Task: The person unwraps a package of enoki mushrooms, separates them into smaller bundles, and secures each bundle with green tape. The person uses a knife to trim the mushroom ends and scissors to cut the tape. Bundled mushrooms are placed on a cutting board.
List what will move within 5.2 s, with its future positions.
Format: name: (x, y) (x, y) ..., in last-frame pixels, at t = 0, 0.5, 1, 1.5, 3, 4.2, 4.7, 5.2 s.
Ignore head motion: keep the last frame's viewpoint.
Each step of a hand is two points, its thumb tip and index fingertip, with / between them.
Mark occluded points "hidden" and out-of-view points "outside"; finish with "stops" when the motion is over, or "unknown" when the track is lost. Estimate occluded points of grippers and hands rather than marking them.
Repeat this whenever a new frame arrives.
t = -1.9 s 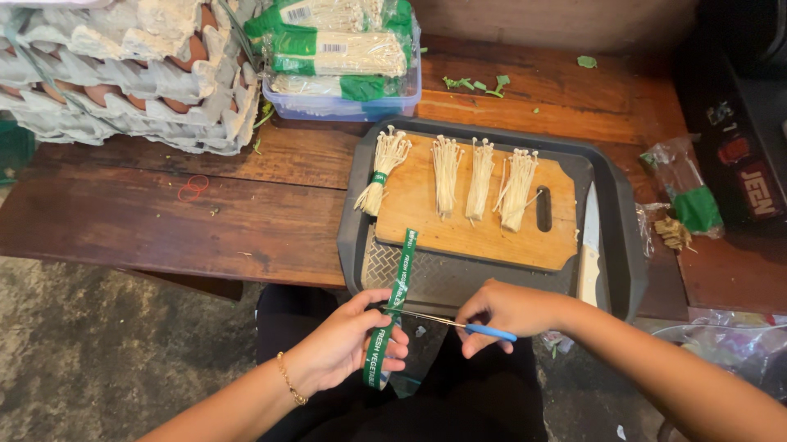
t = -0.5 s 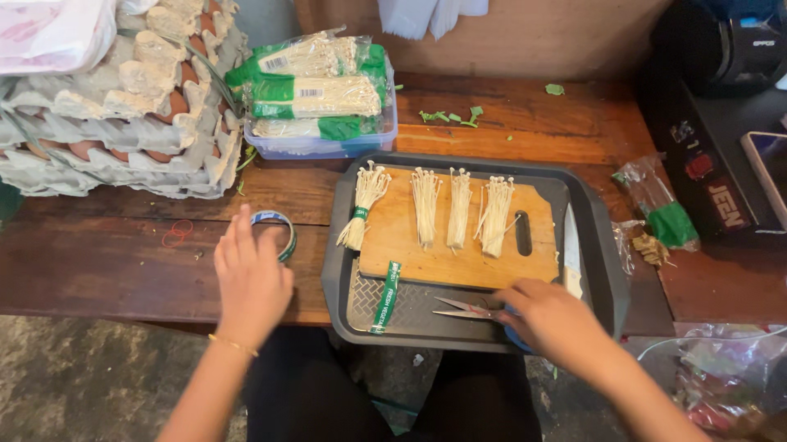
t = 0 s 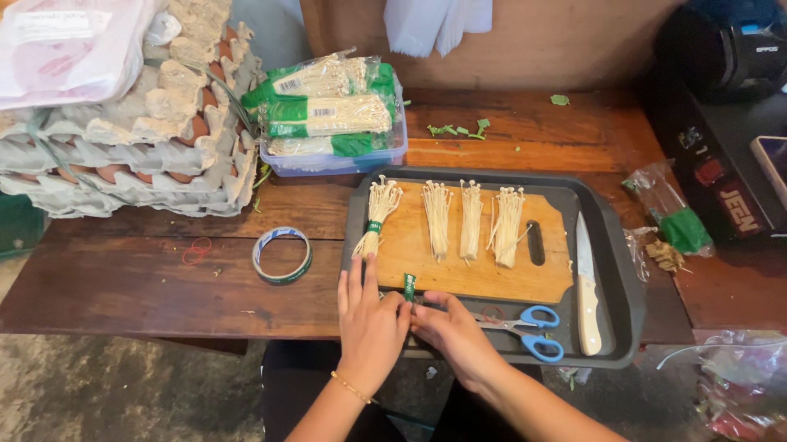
strip of green tape: (409, 289) (438, 302) (509, 317) (517, 368) hidden (460, 324) (460, 291) (471, 288)
enoki mushroom bundle: (437, 219) (437, 219) (438, 205) (431, 212) (479, 271) (494, 339) (482, 328) (477, 321)
left hand: (407, 304)/(395, 305) (431, 317)/(420, 311) (459, 230)/(419, 215) (411, 224)/(405, 227) (442, 297)/(455, 285) (453, 327)/(459, 328) (450, 331)/(462, 300) (460, 314)/(449, 299)
right hand: (425, 309)/(424, 299) (446, 279)/(443, 281) (522, 300)/(509, 303) (521, 333)/(516, 305) (449, 303)/(447, 288) (472, 303)/(464, 300) (465, 302)/(454, 248) (470, 305)/(472, 238)

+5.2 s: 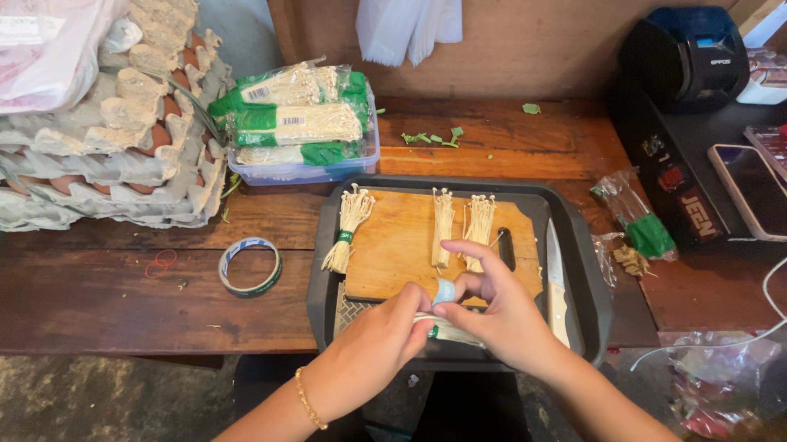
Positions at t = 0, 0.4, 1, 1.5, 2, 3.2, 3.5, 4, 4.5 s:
strip of green tape: (443, 298) (434, 300) (422, 312) (422, 306) (419, 318) (585, 187) (628, 151) (635, 143) (635, 147)
enoki mushroom bundle: (448, 331) (442, 327) (438, 318) (435, 310) (416, 314) (600, 177) (637, 143) (644, 133) (643, 138)
left hand: (431, 325)/(419, 310) (422, 325)/(409, 314) (407, 309)/(400, 308) (410, 302)/(408, 307) (409, 309)/(402, 308) (580, 184)/(567, 195) (630, 153)/(617, 163) (638, 144)/(622, 154) (636, 150)/(622, 159)
right hand: (442, 315)/(444, 248) (434, 319)/(426, 247) (421, 325)/(428, 273) (430, 323)/(436, 264) (429, 321)/(435, 285) outside outside outside outside

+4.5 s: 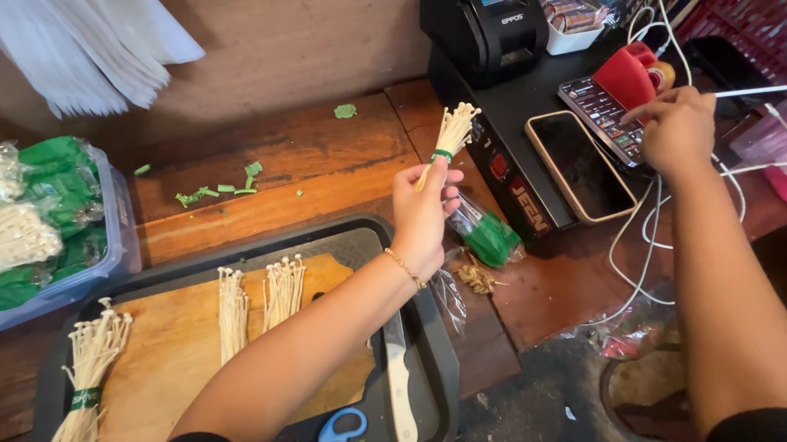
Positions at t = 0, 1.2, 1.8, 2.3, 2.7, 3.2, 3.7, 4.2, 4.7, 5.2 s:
strip of green tape: (441, 155) (438, 162) (403, 160) (401, 162) (396, 164) (370, 173) (119, 428) outside stops
enoki mushroom bundle: (448, 142) (445, 150) (409, 146) (407, 149) (401, 150) (376, 159) (132, 391) outside stops
left hand: (441, 162)/(435, 170) (443, 167)/(436, 177) (419, 168)/(415, 177) (421, 170)/(416, 180) (417, 171)/(414, 180) (401, 171)/(397, 179) (294, 301)/(283, 281) outside outside outside
right hand: (655, 125)/(628, 121) (679, 152)/(651, 150) (572, 118)/(613, 90) (571, 117)/(613, 82) (573, 120)/(614, 85) (582, 116)/(637, 67) (350, 264)/(324, 261) (163, 382)/(177, 355) outside outside

